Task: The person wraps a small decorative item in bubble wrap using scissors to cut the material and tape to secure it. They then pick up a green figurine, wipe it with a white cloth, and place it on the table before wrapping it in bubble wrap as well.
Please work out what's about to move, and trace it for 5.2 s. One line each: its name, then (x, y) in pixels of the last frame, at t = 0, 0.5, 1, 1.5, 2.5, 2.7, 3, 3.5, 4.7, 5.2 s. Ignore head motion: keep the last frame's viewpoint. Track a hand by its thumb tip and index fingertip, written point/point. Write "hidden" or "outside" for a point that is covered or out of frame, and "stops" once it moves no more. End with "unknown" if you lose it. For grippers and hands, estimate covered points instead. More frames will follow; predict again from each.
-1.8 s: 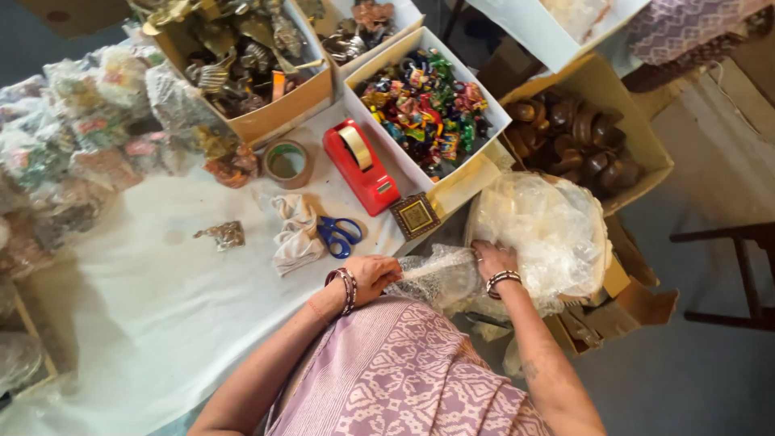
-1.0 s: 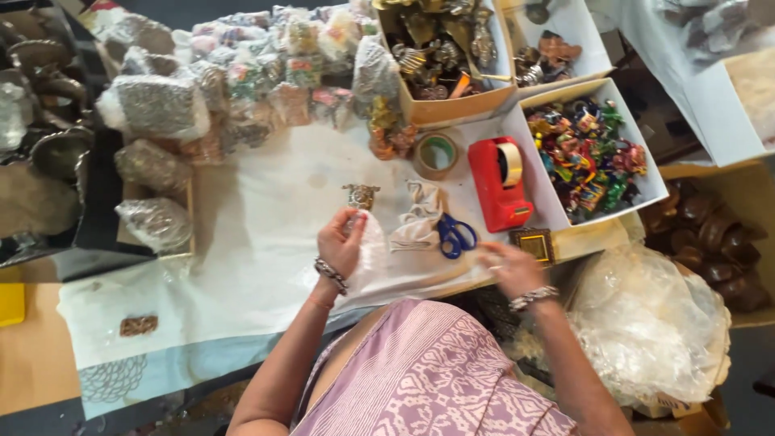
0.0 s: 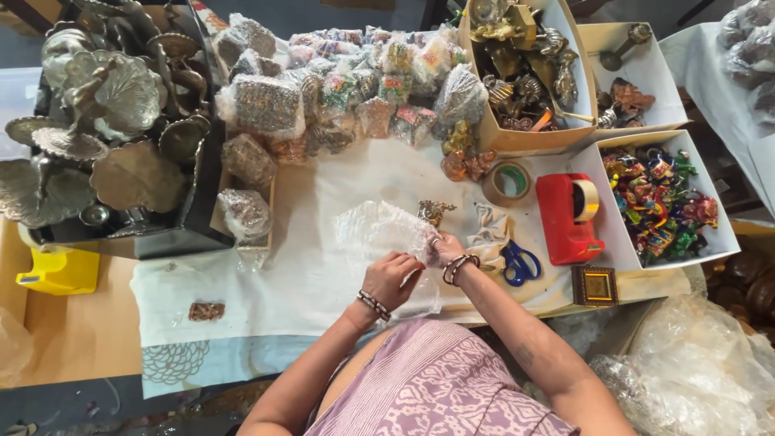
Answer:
clear bubble wrap sheet: (381, 236) (375, 231) (375, 247) (389, 235) (383, 242) (386, 243) (392, 235) (397, 236) (402, 259) (414, 262)
left hand: (418, 270)/(416, 268) (401, 281)/(396, 238) (338, 242)/(328, 216) (373, 280)/(369, 249) (334, 278)/(322, 258) (366, 279)/(363, 271) (380, 269)/(377, 266) (378, 271)/(371, 266) (403, 248)/(395, 252) (394, 243)/(390, 247)
right hand: (429, 235)/(427, 236) (406, 270)/(400, 249) (413, 272)/(408, 245) (401, 279)/(396, 250) (399, 283)/(393, 251) (402, 284)/(395, 252) (396, 281)/(394, 257) (415, 268)/(416, 263) (418, 266)/(417, 257) (442, 248)/(440, 247)

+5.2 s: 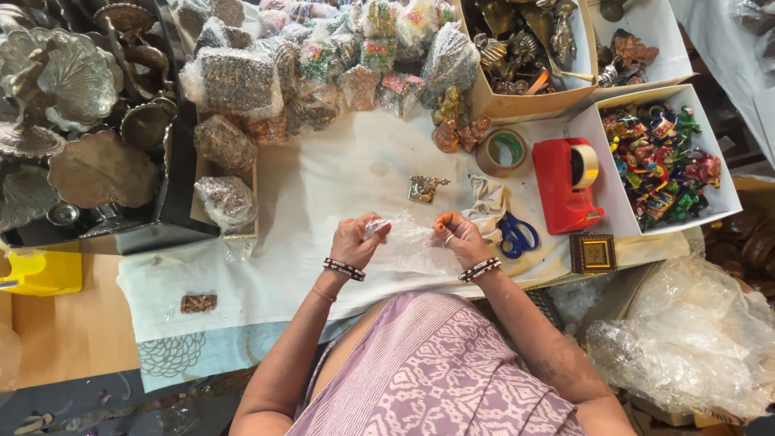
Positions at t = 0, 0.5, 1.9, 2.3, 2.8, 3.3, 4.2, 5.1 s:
clear bubble wrap sheet: (409, 245) (415, 245) (338, 199) (364, 207) (362, 217) (361, 219) (365, 240) (359, 245)
blue-handled scissors: (513, 230) (513, 230) (529, 251) (466, 254) (457, 253) (464, 250) (532, 240) (532, 240)
crumpled white cloth: (486, 207) (486, 207) (486, 207) (486, 207) (486, 207) (486, 207) (488, 204) (512, 205)
left hand: (388, 227)/(383, 231) (411, 250)/(411, 238) (365, 201)/(361, 197) (375, 218)/(378, 218) (380, 228)/(384, 234) (383, 233)/(389, 226) (394, 283)/(397, 276) (393, 286)/(396, 282)
right hand: (437, 228)/(436, 227) (438, 227)/(441, 212) (519, 265)/(527, 244) (470, 281)/(470, 237) (464, 281)/(460, 235) (466, 275)/(465, 237) (456, 242)/(455, 214) (468, 209)/(481, 186)

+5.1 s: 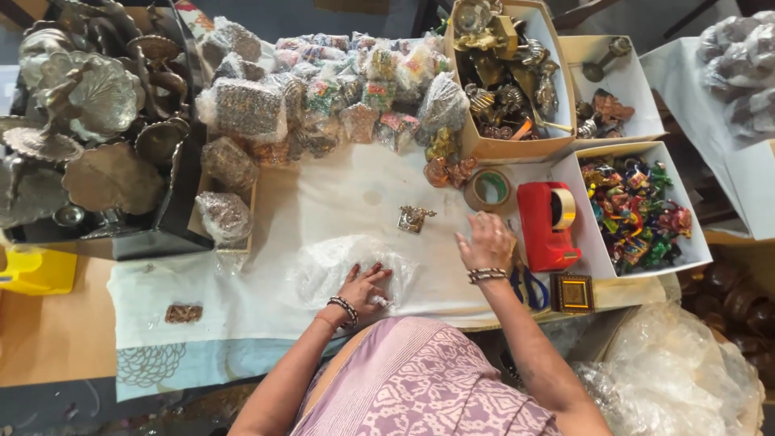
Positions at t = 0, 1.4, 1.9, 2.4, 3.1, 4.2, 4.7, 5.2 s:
clear bubble wrap sheet: (351, 266) (319, 294) (363, 222) (356, 213) (351, 226) (351, 231) (357, 227) (363, 226)
crumpled white cloth: (499, 236) (478, 235) stops
left hand: (381, 309)/(384, 305) (387, 311)/(386, 305) (366, 285)/(372, 271) (339, 283)/(331, 276) (319, 270)/(316, 253) (323, 268)/(331, 252) (373, 269)/(357, 232) (370, 270)/(355, 232)
right hand: (458, 237)/(471, 216) (370, 287)/(344, 274) (391, 206)/(394, 188) (376, 255)/(368, 224) (375, 256)/(366, 226) (372, 256)/(365, 225) (365, 230)/(365, 209) (368, 210)/(367, 182)

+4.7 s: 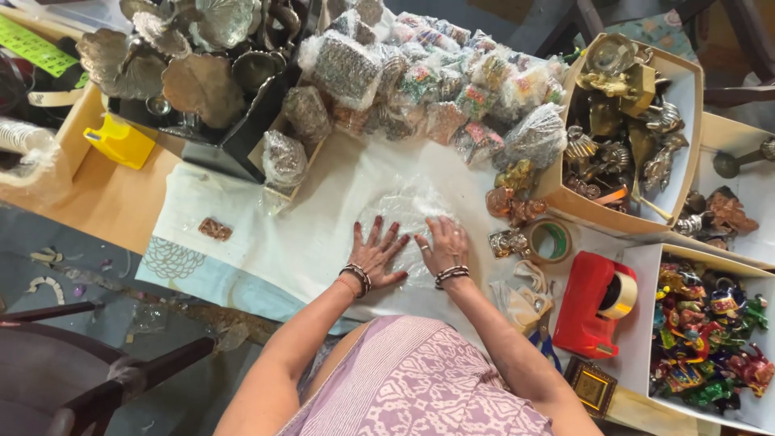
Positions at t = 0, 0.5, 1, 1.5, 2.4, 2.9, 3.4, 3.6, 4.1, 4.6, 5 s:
clear bubble wrap sheet: (409, 230) (415, 232) (405, 216) (415, 220) (419, 225) (417, 227) (412, 231) (406, 231) (416, 226) (418, 229) (430, 230)
small ornate metal figurine: (509, 242) (509, 242) (509, 242) (509, 242) (509, 242) (509, 242) (496, 228) (446, 199) (410, 226) stops
left hand: (406, 276)/(407, 235) (402, 275)/(405, 234) (379, 183)/(375, 161) (399, 249)/(399, 217) (389, 263)/(389, 231) (389, 265)/(389, 232) (389, 264)/(388, 232) (389, 265)/(388, 233) (389, 268)/(387, 235) (369, 227)/(342, 201) (396, 215)/(387, 218)
right hand: (414, 237)/(424, 217) (428, 219)/(439, 193) (431, 218)/(440, 192) (431, 220)/(440, 194) (407, 260)/(416, 229) (439, 257)/(450, 237) (506, 235)/(507, 221) (453, 208)/(453, 198) (412, 259)/(403, 246) (409, 262)/(407, 250) (412, 267)/(409, 248)

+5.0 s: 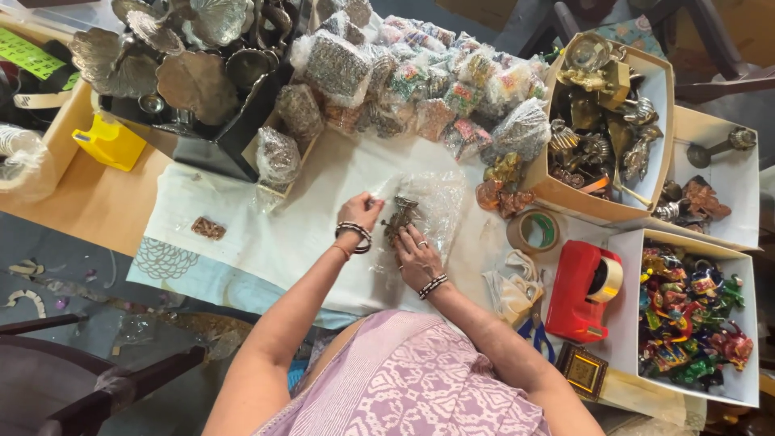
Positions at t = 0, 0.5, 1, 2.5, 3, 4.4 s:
clear bubble wrap sheet: (418, 218) (432, 213) (416, 214) (409, 220) (411, 223) (399, 222)
left hand: (384, 204)/(375, 208) (408, 226)/(408, 211) (365, 207)/(352, 174) (384, 280)/(391, 259) (414, 285)/(421, 272) (380, 242)/(387, 221)
right hand: (402, 255)/(398, 236) (403, 269)/(399, 244) (400, 266)/(399, 242) (407, 229)/(420, 211) (415, 221)/(415, 218) (406, 227)/(413, 221)

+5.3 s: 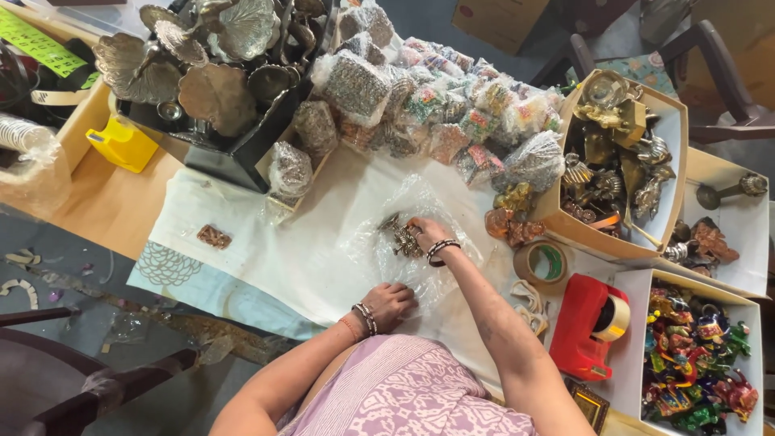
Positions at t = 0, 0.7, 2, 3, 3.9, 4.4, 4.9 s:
clear bubble wrap sheet: (414, 245) (431, 245) (432, 245) (420, 234) (446, 245) (435, 255) (434, 255)
small ornate metal figurine: (401, 235) (413, 242) (413, 242) (401, 248) (419, 254) (417, 257) (412, 260)
left hand: (406, 312)/(414, 304) (436, 273)/(439, 267) (383, 277)/(384, 274) (378, 239)/(376, 244) (401, 242)/(405, 247) (394, 275)/(400, 262) (398, 269)/(400, 264)
right hand: (410, 229)/(409, 224) (433, 286)/(431, 269) (444, 273)/(443, 271) (407, 261)/(403, 243) (409, 266)/(407, 246) (410, 276)/(410, 261) (415, 274)/(404, 250)

